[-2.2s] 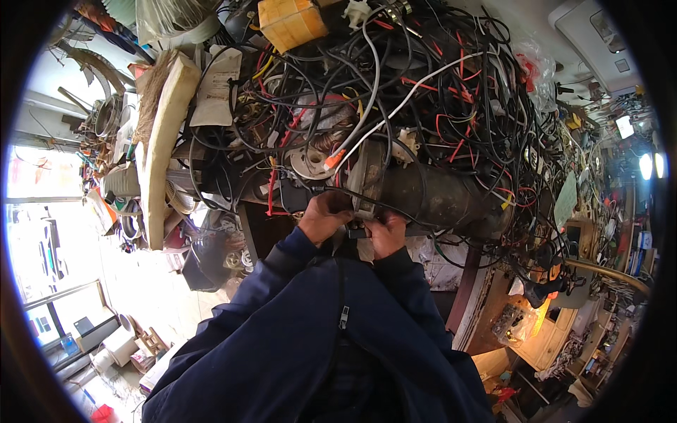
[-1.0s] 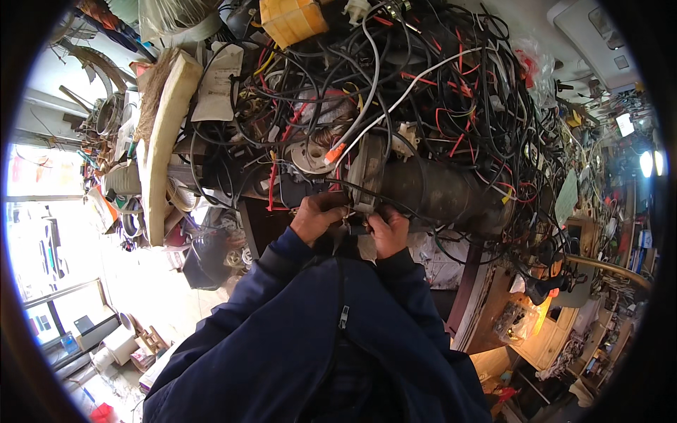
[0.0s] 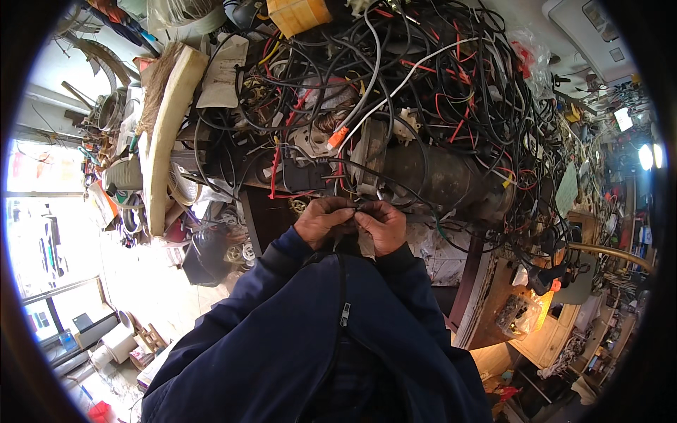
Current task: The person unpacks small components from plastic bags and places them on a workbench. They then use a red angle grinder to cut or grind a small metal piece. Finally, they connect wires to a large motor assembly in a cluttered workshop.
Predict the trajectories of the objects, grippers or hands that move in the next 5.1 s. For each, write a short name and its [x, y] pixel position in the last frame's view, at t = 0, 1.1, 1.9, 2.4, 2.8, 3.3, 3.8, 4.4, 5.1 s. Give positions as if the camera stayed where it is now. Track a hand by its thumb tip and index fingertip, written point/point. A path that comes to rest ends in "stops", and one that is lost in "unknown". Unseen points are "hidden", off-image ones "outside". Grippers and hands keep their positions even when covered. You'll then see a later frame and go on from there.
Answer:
left hand: [349, 210]/[354, 206] [350, 197]/[351, 193] stops
right hand: [359, 214]/[362, 209] [370, 198]/[368, 197] stops

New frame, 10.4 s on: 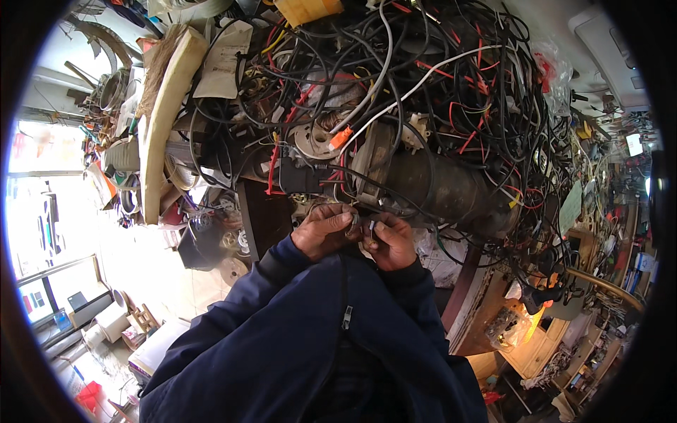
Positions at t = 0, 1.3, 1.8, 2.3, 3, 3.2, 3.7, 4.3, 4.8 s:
small dark metal component: [369, 226] [384, 387] [389, 342] [425, 404] [481, 406] [501, 394] [542, 356] [551, 313] [545, 307]
left hand: [347, 213]/[352, 220] [358, 389]/[365, 377] [362, 338]/[366, 334] [422, 405]/[423, 399] [483, 407]/[482, 405] [502, 394]/[501, 393] [542, 357]/[540, 356] [541, 316]/[538, 313] [544, 310]/[542, 308]
right hand: [379, 225]/[372, 224] [379, 374]/[387, 356] [387, 347]/[386, 340] [424, 409]/[426, 404] [479, 407]/[480, 404] [500, 396]/[500, 393] [542, 356]/[542, 353] [551, 314]/[551, 312] [548, 306]/[546, 303]

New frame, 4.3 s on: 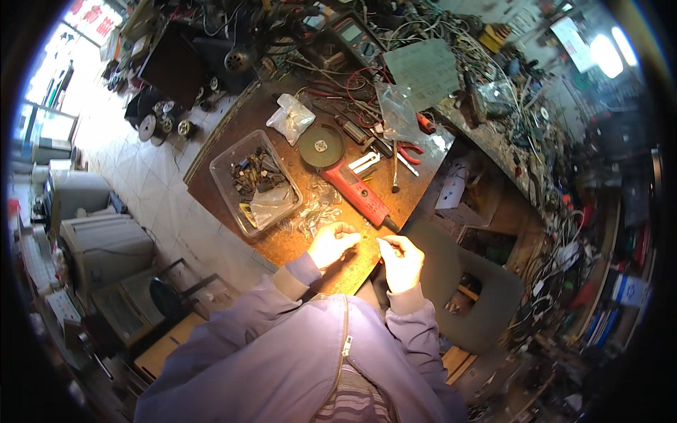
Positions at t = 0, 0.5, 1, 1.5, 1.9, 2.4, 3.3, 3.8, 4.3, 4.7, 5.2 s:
small dark metal component: [380, 241] [369, 218] [374, 195] [368, 195] [368, 194] [367, 193] [372, 189] [379, 190] [374, 190] stops
left hand: [358, 237]/[357, 235] [361, 220]/[362, 219] [363, 210]/[361, 211] [367, 213]/[359, 216] [368, 212]/[360, 214] [368, 211]/[360, 213] [374, 208]/[363, 212] [375, 204]/[365, 211] [370, 207]/[359, 211] stops
right hand: [379, 243]/[382, 239] [373, 218]/[371, 211] [376, 190]/[376, 193] [371, 194]/[370, 192] [371, 195]/[372, 190] [371, 195]/[370, 189] [372, 195]/[380, 188] [373, 191]/[373, 183] [377, 190]/[377, 187] [375, 189]/[377, 191] [372, 190]/[381, 187]

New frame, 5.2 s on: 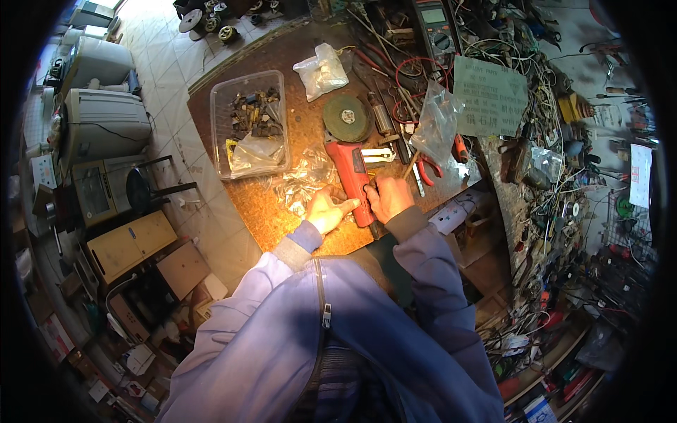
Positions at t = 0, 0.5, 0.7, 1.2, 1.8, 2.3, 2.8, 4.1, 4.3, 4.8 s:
small dark metal component: [370, 185] [361, 192] [358, 196] [348, 204] [257, 242] [231, 255] [222, 242] [151, 186] [142, 168] [142, 96]
left hand: [356, 202]/[344, 202] [360, 201]/[347, 199] [363, 202]/[349, 201] [341, 207]/[343, 205] [248, 244]/[254, 241] [200, 247]/[199, 234] [200, 243]/[198, 229] [131, 186]/[136, 183] [130, 173]/[136, 170] [125, 118]/[133, 112]
right hand: [368, 188]/[379, 189] [372, 184]/[382, 186] [374, 184]/[384, 183] [351, 201]/[349, 204] [257, 249]/[258, 237] [227, 253]/[230, 244] [220, 244]/[222, 237] [149, 185]/[153, 180] [141, 167]/[145, 163] [140, 96]/[143, 94]

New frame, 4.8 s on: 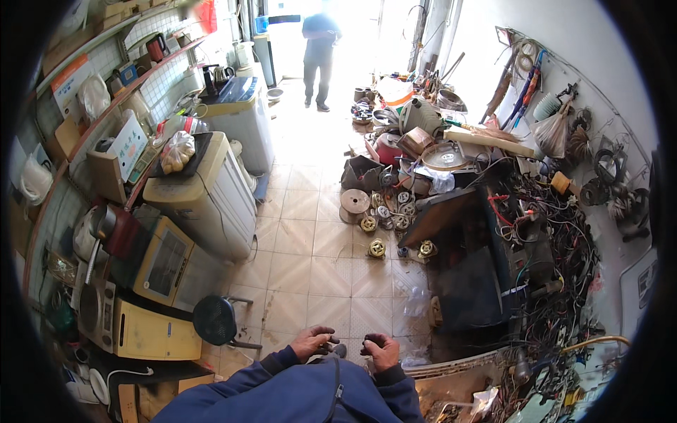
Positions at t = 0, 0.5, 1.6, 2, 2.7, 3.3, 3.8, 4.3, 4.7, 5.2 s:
small dark metal component: [367, 342] [395, 306] [505, 248] [513, 238] stops
left hand: [327, 336]/[332, 332] [362, 292]/[366, 291] [454, 216]/[453, 218] [487, 216]/[485, 219] [503, 232]/[504, 233] [513, 229]/[512, 232] stops
right hand: [366, 342]/[366, 337] [396, 304]/[395, 301] [508, 247]/[506, 248] [515, 238]/[514, 239] stops

